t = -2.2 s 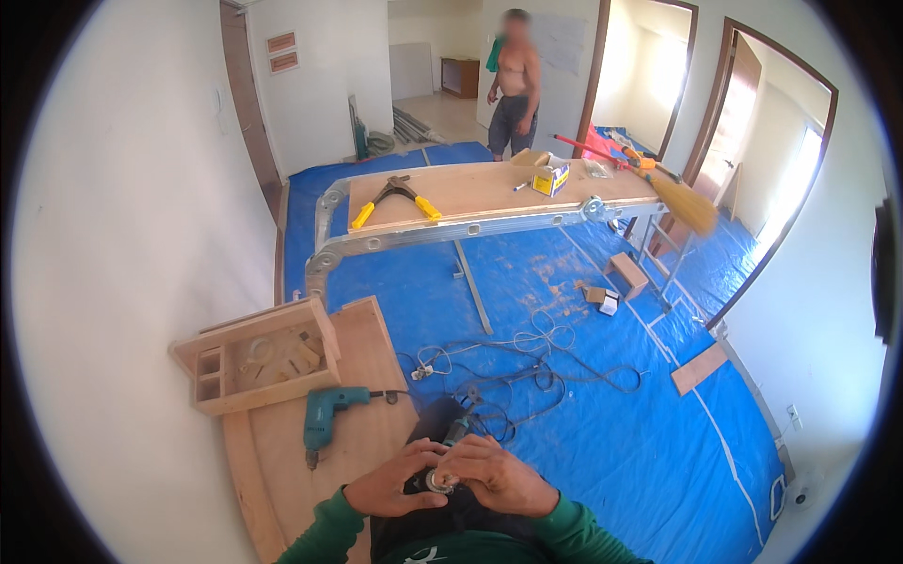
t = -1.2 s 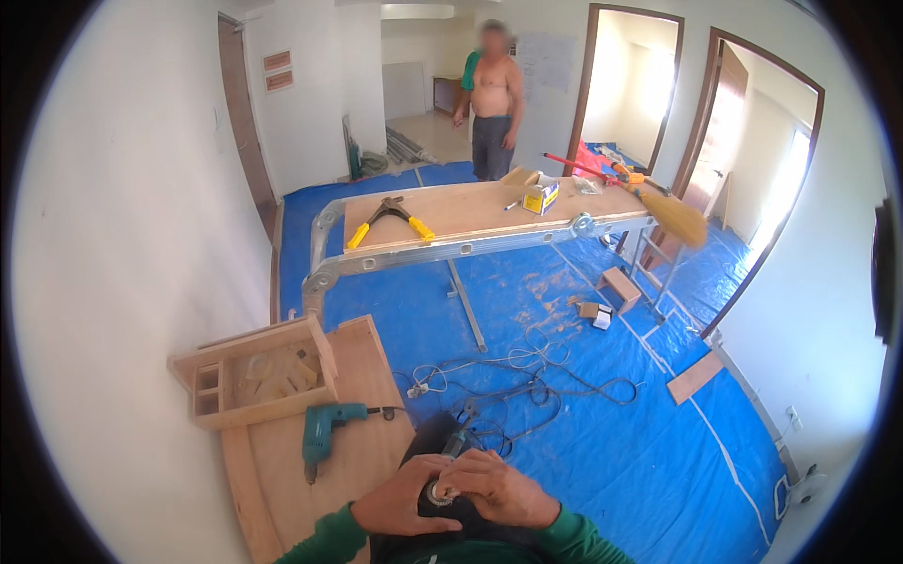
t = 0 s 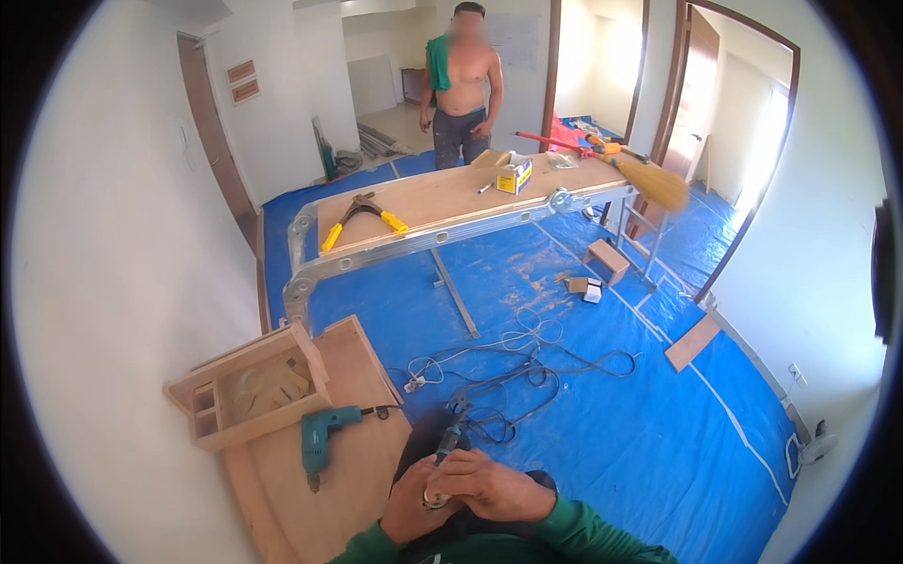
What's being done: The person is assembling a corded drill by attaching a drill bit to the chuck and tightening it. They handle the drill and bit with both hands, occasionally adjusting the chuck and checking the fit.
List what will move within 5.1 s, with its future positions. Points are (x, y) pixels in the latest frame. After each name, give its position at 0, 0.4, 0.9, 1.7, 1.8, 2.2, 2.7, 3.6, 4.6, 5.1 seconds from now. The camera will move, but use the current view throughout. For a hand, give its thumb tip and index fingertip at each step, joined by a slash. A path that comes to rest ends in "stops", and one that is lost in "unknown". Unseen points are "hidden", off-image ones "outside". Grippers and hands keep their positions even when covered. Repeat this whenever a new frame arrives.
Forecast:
worn teal and black hammer drill: (443, 458) (442, 451) (422, 451) (426, 440) (426, 437) (423, 435) (426, 436) (427, 435) (429, 449) (432, 451)
left hand: (468, 501)/(456, 473) (465, 502)/(463, 475) (453, 502)/(449, 479) (428, 474)/(433, 458) (425, 470)/(428, 456) (424, 465)/(428, 451) (422, 467)/(426, 454) (426, 471)/(428, 457) (453, 487)/(434, 470) (455, 499)/(453, 479)
right hand: (458, 495)/(432, 494) (461, 488)/(430, 484) (432, 496)/(407, 493) (392, 488)/(374, 472) (390, 486)/(374, 469) (383, 480)/(370, 465) (387, 481)/(374, 466) (390, 483)/(378, 470) (396, 497)/(412, 467) (416, 497)/(437, 485)

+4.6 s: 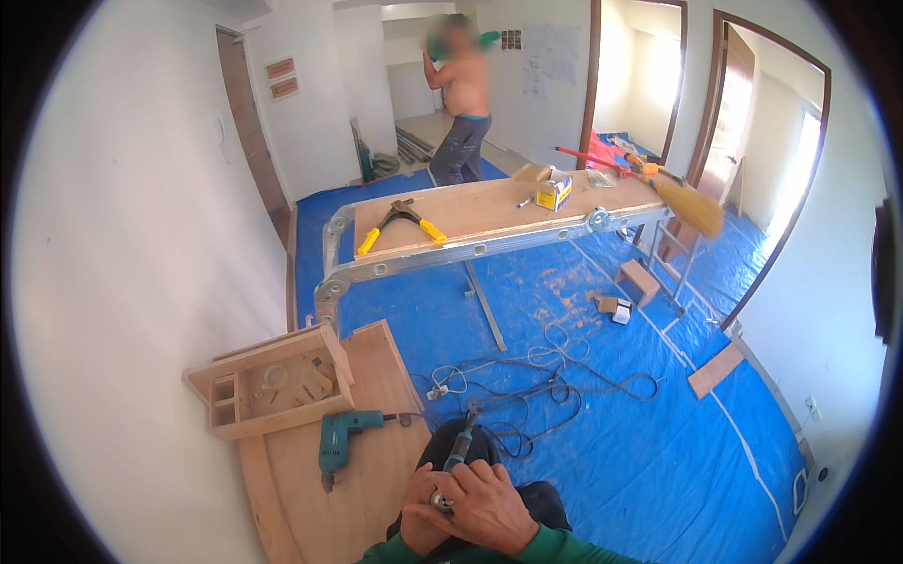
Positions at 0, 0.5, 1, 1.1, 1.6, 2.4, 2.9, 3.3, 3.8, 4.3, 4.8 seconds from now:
worn teal and black hammer drill: (453, 462) (456, 465) (446, 469) (436, 471) (438, 473) (417, 475) (430, 476) (439, 469) (448, 471) (438, 463) (426, 480)
thin metal drill bit: hidden hidden hidden hidden (381, 446) (371, 454) (365, 460) hidden hidden hidden (500, 520)
black power cord: (556, 386) (556, 386) (556, 386) (556, 386) (556, 386) (556, 386) (556, 386) (556, 386) (551, 397) (539, 404) (507, 385)
left hand: (471, 501)/(455, 483) (471, 513)/(472, 493) (461, 505)/(465, 485) (454, 500)/(451, 484) (433, 473)/(422, 471) (333, 460)/(372, 469) (395, 463)/(399, 475) (450, 494)/(444, 495) (449, 486)/(441, 492) (445, 480)/(440, 489) (494, 510)/(473, 512)
right hand: (415, 508)/(436, 479) (435, 509)/(457, 499) (423, 506)/(429, 485) (423, 500)/(427, 479) (458, 488)/(462, 480) (499, 466)/(505, 455) (494, 504)/(506, 493) (514, 504)/(509, 495) (504, 496)/(503, 493) (529, 486)/(529, 481) (456, 418)/(454, 413)

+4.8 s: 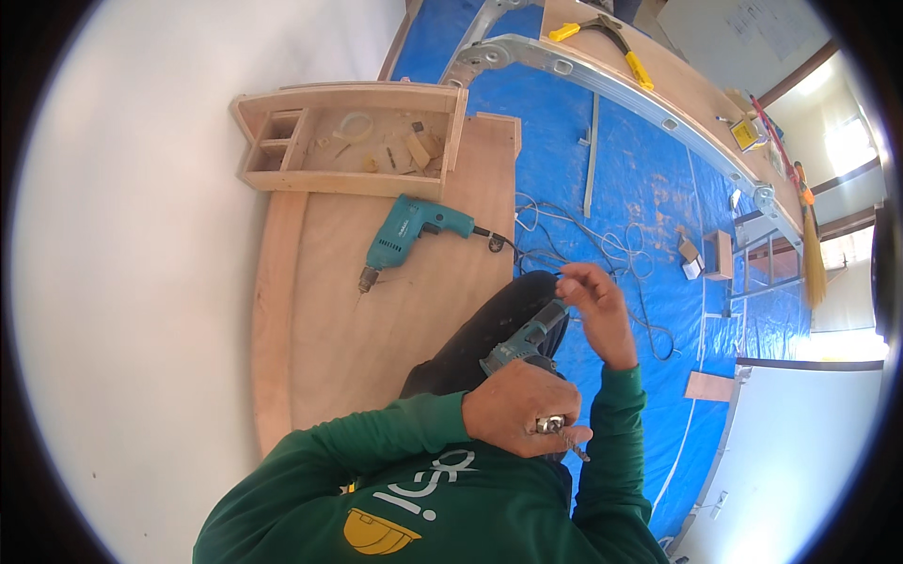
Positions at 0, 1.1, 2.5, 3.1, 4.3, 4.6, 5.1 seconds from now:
small chuck key: hidden hidden hidden (592, 355) (520, 353) (520, 345) (507, 338)
thin metal drill bit: (578, 451) (416, 299) hidden (483, 291) (480, 329) (479, 318) (469, 309)
black power cord: (600, 265) (616, 291) (631, 259) (628, 307) (641, 321) stops
left hand: (579, 436)/(553, 424) (476, 314)/(467, 335) (571, 427)/(546, 421) (536, 317)/(524, 326) (449, 363)/(512, 322) (450, 347)/(511, 321) (439, 322)/(501, 317)
right hand: (570, 284)/(566, 275) (590, 273)/(591, 264) (698, 198)/(687, 197) (603, 350)/(598, 342) (533, 374)/(529, 361) (536, 374)/(527, 365) (529, 365)/(519, 349)

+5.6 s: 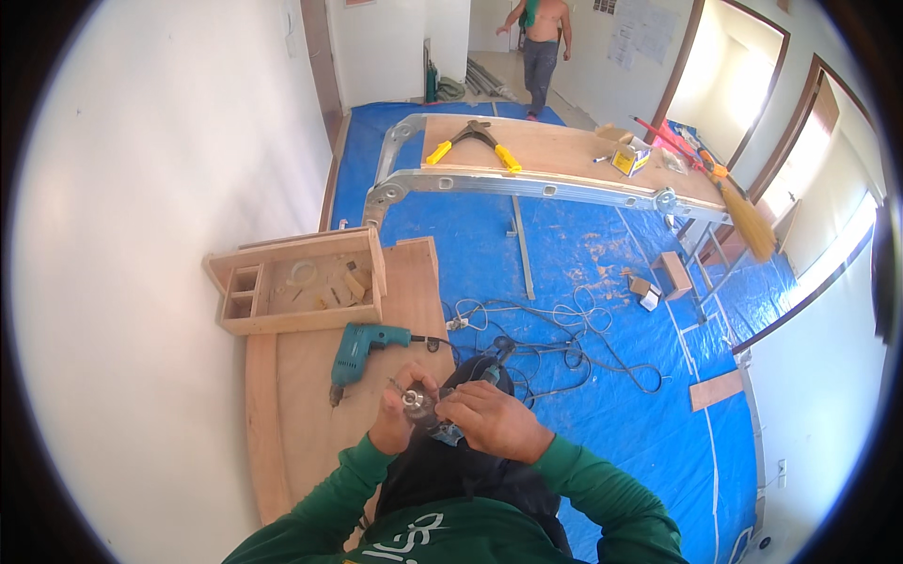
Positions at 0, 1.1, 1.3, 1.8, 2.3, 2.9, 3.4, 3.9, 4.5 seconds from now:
worn teal and black hammer drill: (440, 417) (448, 421) (448, 424) (451, 423) (466, 418) (449, 422) (437, 418) (449, 405) (488, 409)
small chuck key: (436, 403) (451, 405) (451, 405) (453, 405) (462, 416) (452, 400) (434, 398) hidden hidden
left hand: (377, 395)/(432, 389) (413, 411)/(448, 392) (413, 414)/(450, 396) (416, 416)/(451, 399) (440, 426)/(464, 402) (380, 397)/(443, 382) (388, 397)/(436, 381) (465, 436)/(450, 392) (518, 452)/(496, 413)
right hand: (461, 422)/(443, 409) (473, 421)/(453, 405) (474, 423)/(455, 410) (476, 429)/(457, 416) (484, 429)/(468, 417) (474, 422)/(458, 406) (458, 422)/(439, 410) (455, 418)/(458, 407) (477, 441)/(482, 427)

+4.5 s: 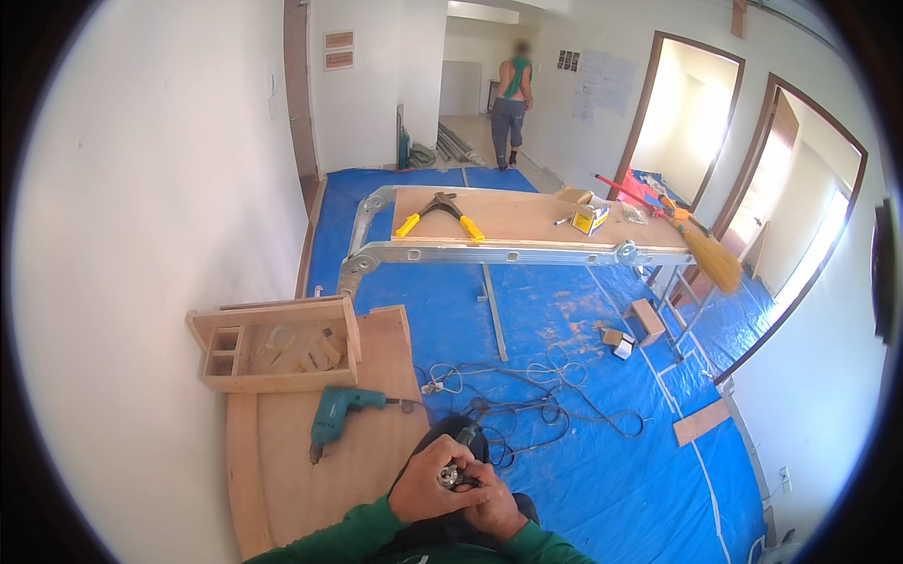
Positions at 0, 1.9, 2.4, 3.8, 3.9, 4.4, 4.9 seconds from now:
small chuck key: hidden (490, 497) (491, 484) (445, 467) (448, 468) hidden hidden
black power cord: (550, 412) (563, 413) (550, 415) (540, 415) (538, 413) (523, 397) (517, 405)
left hand: (491, 497)/(468, 463) (470, 516)/(468, 492) (445, 470)/(451, 467) (471, 496)/(452, 446) (473, 492)/(452, 443) (471, 479)/(448, 459) (493, 488)/(474, 475)
right hand: (454, 491)/(457, 478) (488, 502)/(485, 495) (484, 494)/(491, 480) (449, 475)/(453, 461) (451, 474)/(454, 461) (441, 490)/(448, 474) (453, 505)/(457, 491)

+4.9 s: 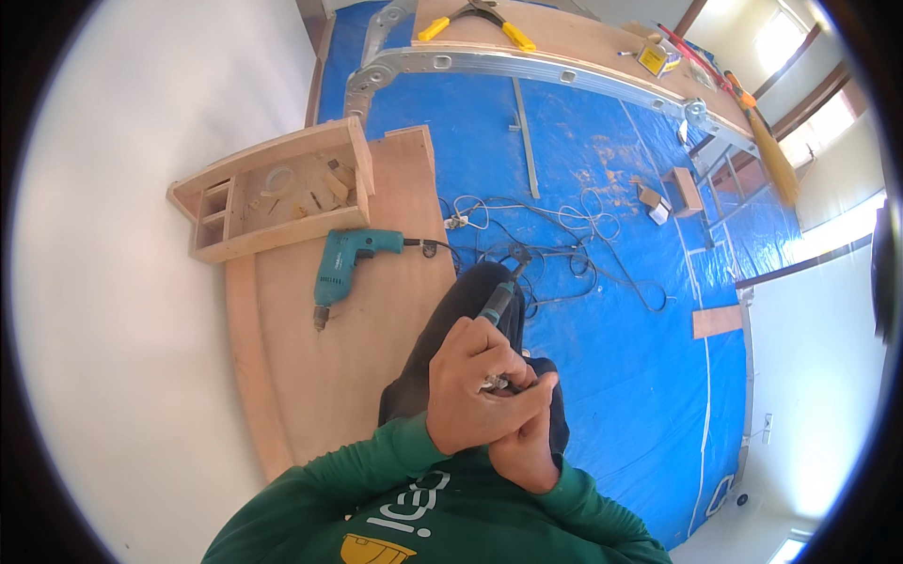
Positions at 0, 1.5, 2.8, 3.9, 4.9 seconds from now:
worn teal and black hammer drill: (490, 338) (487, 357) (469, 327) (477, 338) (459, 344)
black power cord: (578, 262) (622, 288) (618, 252) (631, 279) (611, 286)
left hand: (538, 382)/(518, 365) (508, 398)/(484, 357) (507, 396)/(488, 373) (494, 329)/(459, 345) (381, 292)/(441, 310)
right hand: (484, 398)/(490, 378) (485, 392)/(486, 366) (509, 393)/(443, 324) (522, 344)/(481, 315) (497, 370)/(501, 352)

